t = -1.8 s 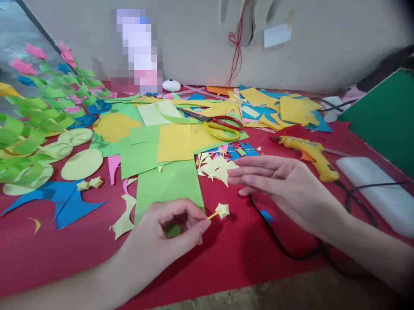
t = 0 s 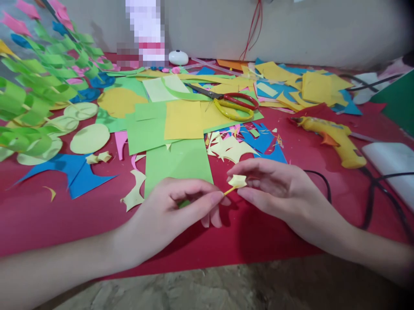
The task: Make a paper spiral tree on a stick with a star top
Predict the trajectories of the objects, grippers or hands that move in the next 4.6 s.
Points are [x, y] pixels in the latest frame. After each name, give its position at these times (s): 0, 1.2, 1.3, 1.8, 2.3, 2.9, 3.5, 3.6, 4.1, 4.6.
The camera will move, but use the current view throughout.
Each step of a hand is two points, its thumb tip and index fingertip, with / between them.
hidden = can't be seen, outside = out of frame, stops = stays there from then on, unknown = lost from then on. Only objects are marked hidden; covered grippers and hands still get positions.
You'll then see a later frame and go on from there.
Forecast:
pale yellow paper star on a yellow stick: [232, 189] [224, 213] [222, 215] [220, 231] [220, 239] [222, 233] [226, 235] stops
left hand: [221, 197]/[225, 223] [223, 203]/[233, 204] [225, 205]/[234, 206] [222, 211]/[229, 217] [228, 212]/[232, 223] [218, 211]/[221, 207] [217, 218]/[229, 220] [217, 219]/[229, 221] [215, 220]/[224, 223] [215, 223]/[230, 226]
right hand: [236, 189]/[232, 175] [240, 209]/[232, 197] [239, 212]/[231, 199] [238, 217]/[224, 202] [237, 219]/[221, 208] [242, 217]/[228, 207] [242, 220]/[229, 210] [243, 220]/[231, 212] [241, 219]/[229, 211] [244, 222]/[232, 214]

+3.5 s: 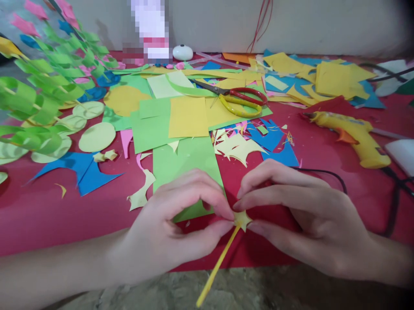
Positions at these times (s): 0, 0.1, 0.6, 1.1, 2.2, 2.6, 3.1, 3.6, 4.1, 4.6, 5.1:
pale yellow paper star on a yellow stick: [231, 239] [231, 239] [232, 238] [232, 241] [231, 242] [232, 242] [232, 242] [231, 241] [233, 238] [235, 228] [243, 204]
left hand: [222, 219]/[235, 223] [222, 221]/[235, 224] [220, 222]/[230, 227] [220, 225]/[236, 230] [222, 222]/[232, 225] [224, 225]/[231, 230] [225, 223]/[230, 233] [225, 223]/[237, 235] [222, 218]/[235, 236] [215, 215]/[223, 218] [215, 198]/[209, 194]
right hand: [249, 224]/[235, 213] [249, 224]/[237, 215] [248, 223]/[235, 213] [251, 226]/[238, 217] [249, 226]/[236, 216] [251, 229]/[236, 219] [250, 225]/[237, 218] [249, 229]/[236, 220] [251, 222]/[239, 214] [256, 217]/[243, 206] [259, 190]/[254, 183]

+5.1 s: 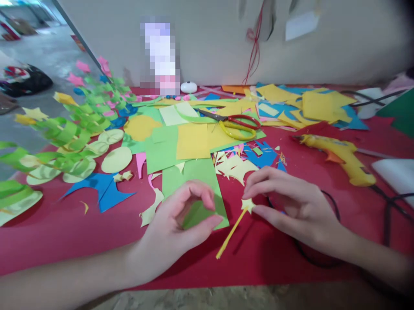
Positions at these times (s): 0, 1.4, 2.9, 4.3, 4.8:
pale yellow paper star on a yellow stick: [239, 220] [292, 228] [285, 231] [260, 169] [265, 174]
left hand: [216, 215]/[211, 211] [282, 238]/[245, 305] [281, 222]/[250, 306] [258, 180]/[267, 217] [253, 184]/[266, 170]

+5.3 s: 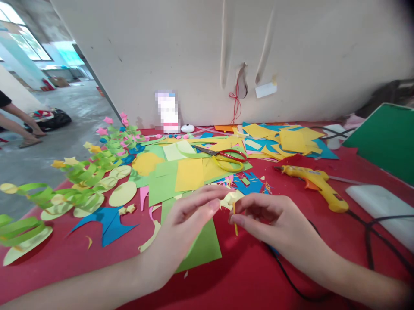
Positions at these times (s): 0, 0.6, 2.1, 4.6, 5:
pale yellow paper star on a yellow stick: [234, 212] [233, 213] [231, 219] hidden [151, 190]
left hand: [218, 199]/[233, 193] [220, 203]/[238, 198] [223, 208]/[227, 206] unknown
right hand: [232, 217]/[235, 221] [233, 220]/[235, 224] [232, 225]/[233, 230] [231, 209]/[229, 222] [230, 209]/[229, 223]

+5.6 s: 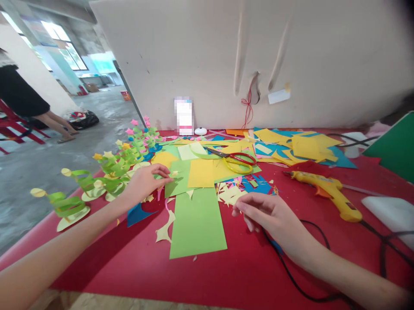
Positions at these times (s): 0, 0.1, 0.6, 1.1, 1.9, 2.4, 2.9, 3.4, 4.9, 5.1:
long light green paper strip: [199, 156] [199, 156] [199, 156] [203, 155] [205, 146] [200, 126] [242, 173] [258, 170] [240, 194] [236, 203]
scissors with red and yellow handles: [232, 158] [232, 158] [232, 158] [232, 158] [231, 154] [234, 149] [240, 152] stops
left hand: [175, 178]/[168, 176] [175, 178]/[169, 175] [175, 175]/[170, 173] [210, 158]/[211, 152] [207, 149]/[206, 145] [196, 129]/[194, 134] [220, 193]/[213, 204] [216, 205]/[211, 216] [238, 181]/[239, 188] [231, 173]/[239, 171]
right hand: [237, 203]/[235, 215] [237, 203]/[236, 215] [237, 203]/[236, 216] [227, 219]/[230, 239] [232, 158]/[232, 153] [224, 152]/[222, 149] [241, 163]/[238, 174] [298, 126]/[286, 135] [247, 183]/[246, 183] [250, 189]/[243, 190]

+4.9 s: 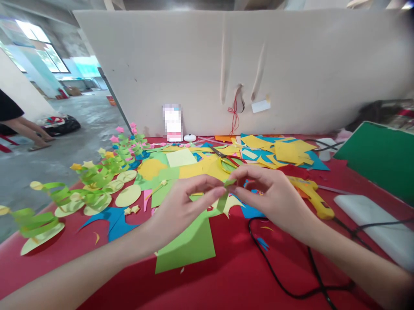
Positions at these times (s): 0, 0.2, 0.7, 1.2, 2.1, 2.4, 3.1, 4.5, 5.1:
long light green paper strip: [223, 201] [219, 210] [223, 214] [230, 238] [226, 243] [225, 244] [224, 242] [228, 250] [230, 259]
left hand: [222, 188]/[223, 194] [214, 180]/[223, 178] [226, 204]/[225, 201] [219, 195]/[221, 188] [220, 199]/[222, 195] [222, 198]/[224, 194] [218, 196]/[229, 189] [222, 203]/[226, 206] [226, 213]/[232, 210]
right hand: [231, 189]/[230, 189] [233, 194]/[226, 196] [231, 191]/[228, 189] [229, 195]/[227, 190] [230, 199]/[224, 201] [232, 198]/[224, 200] [238, 193]/[233, 197] [230, 214]/[224, 209] [223, 218]/[224, 219]

